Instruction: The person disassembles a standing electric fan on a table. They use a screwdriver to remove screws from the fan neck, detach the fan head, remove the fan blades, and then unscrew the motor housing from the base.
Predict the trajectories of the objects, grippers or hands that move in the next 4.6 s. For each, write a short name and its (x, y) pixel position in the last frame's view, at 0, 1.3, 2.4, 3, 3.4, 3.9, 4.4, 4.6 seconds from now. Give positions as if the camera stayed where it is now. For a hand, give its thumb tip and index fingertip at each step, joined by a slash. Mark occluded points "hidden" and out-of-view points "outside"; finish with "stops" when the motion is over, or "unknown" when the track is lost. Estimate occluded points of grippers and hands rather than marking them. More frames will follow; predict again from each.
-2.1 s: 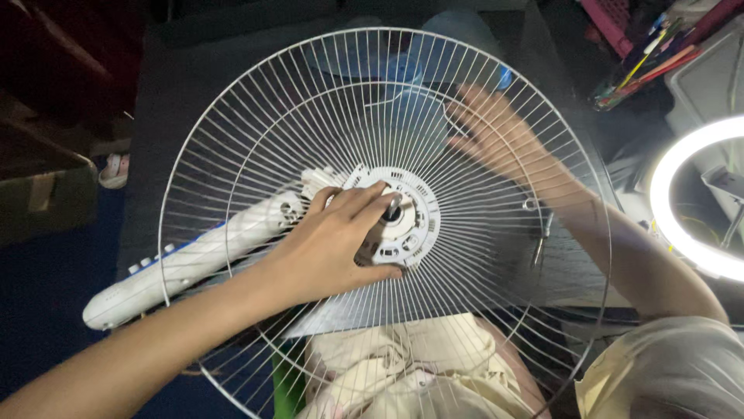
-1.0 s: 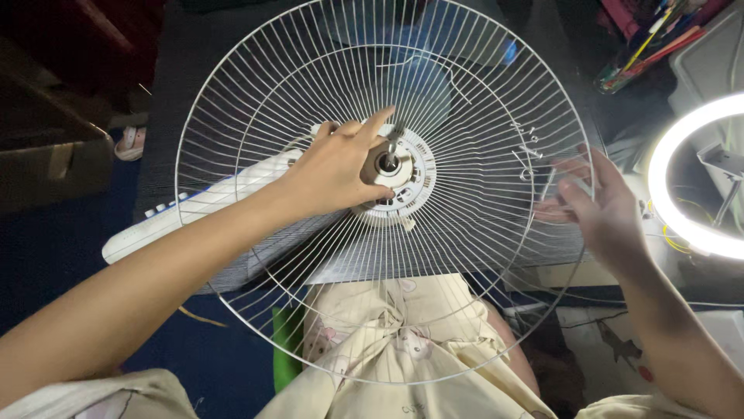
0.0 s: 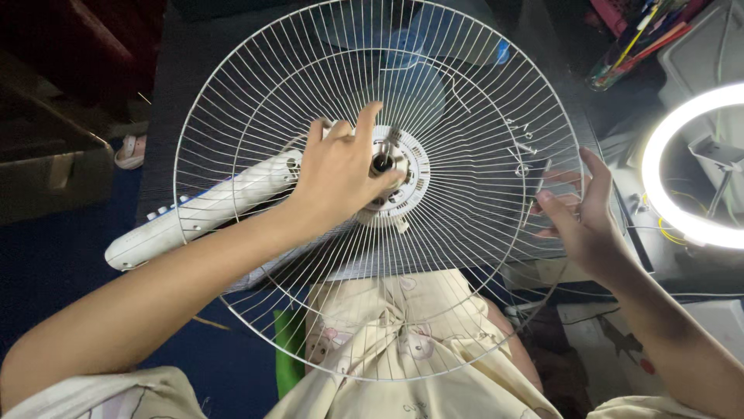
left hand: (401, 184)/(375, 108) (390, 197)/(371, 100) (393, 204)/(389, 92) (398, 196)/(381, 93) (402, 187)/(390, 93) (396, 195)/(391, 88) (398, 199)/(381, 76) (382, 187)/(398, 71)
right hand: (546, 199)/(585, 151) (543, 201)/(583, 154) (528, 206)/(571, 141) (513, 217)/(535, 155) (511, 217)/(528, 160) (513, 219)/(528, 164) stops

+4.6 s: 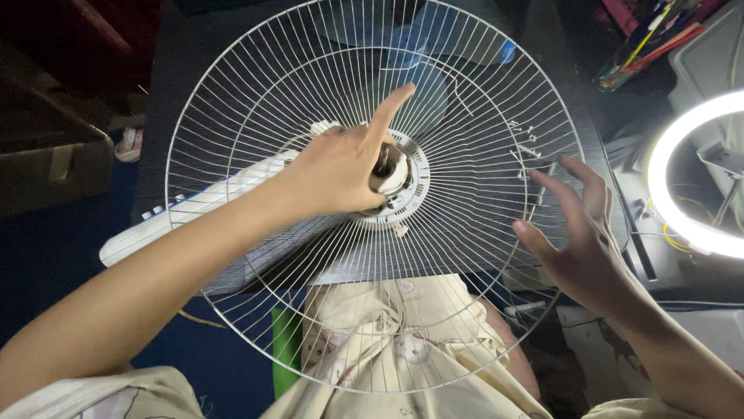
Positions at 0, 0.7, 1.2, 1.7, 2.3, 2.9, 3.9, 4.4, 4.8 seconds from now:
white wire fan grille: (377, 184) (374, 184) (376, 186) (379, 180) (391, 181) (383, 180) (370, 126) (135, 53) (159, 53)
white plastic ring nut: (392, 170) (391, 167) (407, 156) (504, 201) (561, 114) (533, 110) stops
left hand: (387, 193)/(407, 76) (408, 186)/(391, 73) (425, 187)/(417, 108) (476, 242)/(511, 218) (402, 181)/(405, 109) (203, 143)/(125, 86) (160, 197)/(141, 148) outside (47, 156)/(60, 150)
right hand: (517, 231)/(533, 175) (512, 232)/(530, 176) (514, 233)/(532, 177) (554, 207)/(549, 204) (578, 110)/(585, 110) (624, 100)/(563, 107) (603, 155)/(639, 54) (616, 135)/(581, 81) (635, 173)/(599, 123)

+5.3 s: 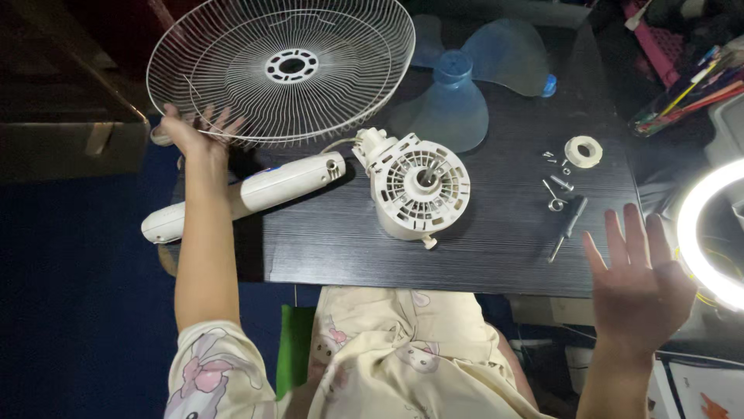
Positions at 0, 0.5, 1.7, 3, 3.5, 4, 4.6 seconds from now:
white wire fan grille: (288, 66) (268, 76) (298, 113) stops
white fan motor housing: (420, 187) (420, 187) (430, 208) (456, 271) (456, 271) (457, 274) (461, 269)
white fan neck with blue button panel: (248, 196) (248, 196) (244, 226) (270, 238) stops
black-handled screwdriver: (570, 225) (570, 225) (570, 225) (570, 225) (596, 249) (628, 273) (618, 272)
left hand: (161, 106)/(186, 108) (134, 93)/(144, 87) (397, 210)/(365, 164) (390, 267)/(364, 220) (385, 273)/(371, 221) (478, 316)/(444, 235) (478, 329)/(448, 231)
right hand: (671, 259)/(649, 214) (663, 271)/(635, 232) (416, 260)/(483, 199) (531, 278)/(558, 245) (572, 252)/(591, 252) (618, 278)/(612, 271) (601, 279)/(600, 263)

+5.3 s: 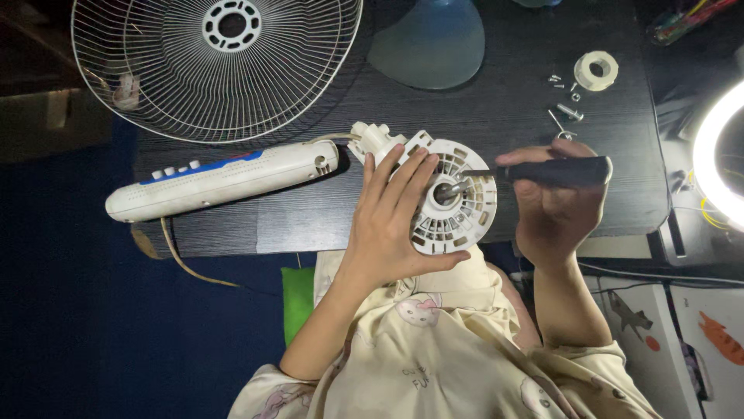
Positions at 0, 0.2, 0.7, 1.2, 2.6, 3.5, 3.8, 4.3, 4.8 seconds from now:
black-handled screwdriver: (544, 172) (544, 168) (523, 163) (514, 167) (506, 170) (509, 153) (504, 151) (505, 151) (511, 158)
left hand: (462, 258)/(429, 161) (462, 259)/(431, 162) (455, 265)/(434, 169) (451, 269)/(437, 172) (490, 189)/(526, 162) (481, 181)/(497, 163) (484, 181)/(508, 155) (484, 177)/(514, 153) (475, 171)/(518, 154)
right hand: (520, 177)/(559, 153) (518, 175)/(557, 150) (484, 180)/(509, 149) (501, 193)/(498, 150) (498, 188)/(522, 154) (500, 171)/(534, 147) (495, 167)/(534, 135) (518, 160)/(539, 130) (539, 160)/(550, 143)

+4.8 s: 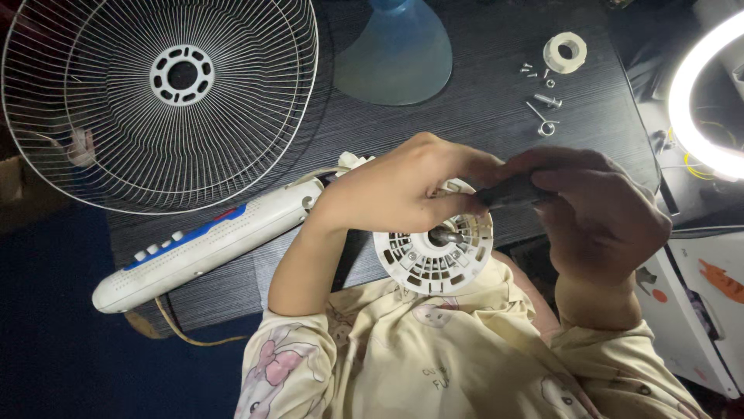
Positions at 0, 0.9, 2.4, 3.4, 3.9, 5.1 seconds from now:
black-handled screwdriver: (509, 192) (510, 193) (509, 159) (438, 77) (439, 97) (409, 192)
small silver screw: hidden hidden hidden hidden (526, 72) (507, 76)
left hand: (471, 203)/(511, 179) (498, 226)/(496, 187) (507, 186)/(515, 142) (467, 98)/(454, 82) (467, 125)/(453, 104) (408, 221)/(401, 190)
right hand: (537, 187)/(545, 169) (464, 229)/(473, 196) (484, 185)/(500, 152) (541, 100)/(545, 93) (538, 86)/(535, 77) (421, 209)/(418, 142)

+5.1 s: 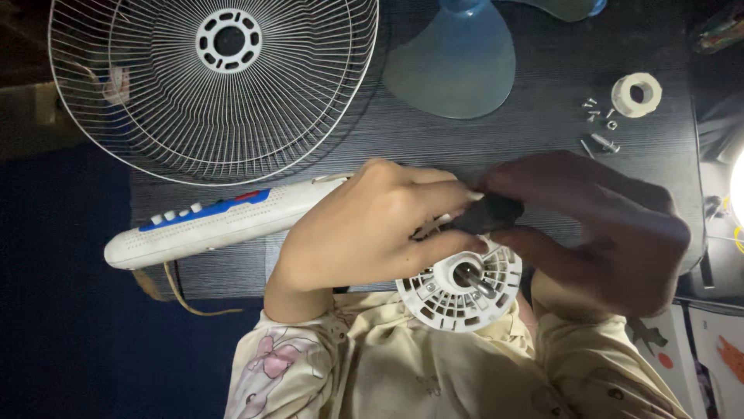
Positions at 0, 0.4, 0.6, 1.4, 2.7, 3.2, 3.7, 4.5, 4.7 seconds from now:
black-handled screwdriver: (479, 216) (477, 223) (479, 225) (488, 244) (479, 248) (481, 241) (484, 246) (489, 254) (486, 257)
left hand: (470, 245)/(469, 212) (470, 250)/(461, 218) (472, 255)/(459, 220) (474, 268)/(479, 231) (460, 264)/(471, 245) (468, 268)/(485, 237) (478, 279)/(475, 233) (464, 263)/(494, 246) (461, 272)/(485, 246)
right hand: (486, 237)/(508, 170) (487, 238)/(503, 179) (489, 243)/(505, 183) (486, 264)/(511, 209) (485, 303)/(483, 272) (493, 294)/(497, 262) (491, 264)/(514, 220) (522, 281)/(516, 244) (537, 282)/(525, 248)

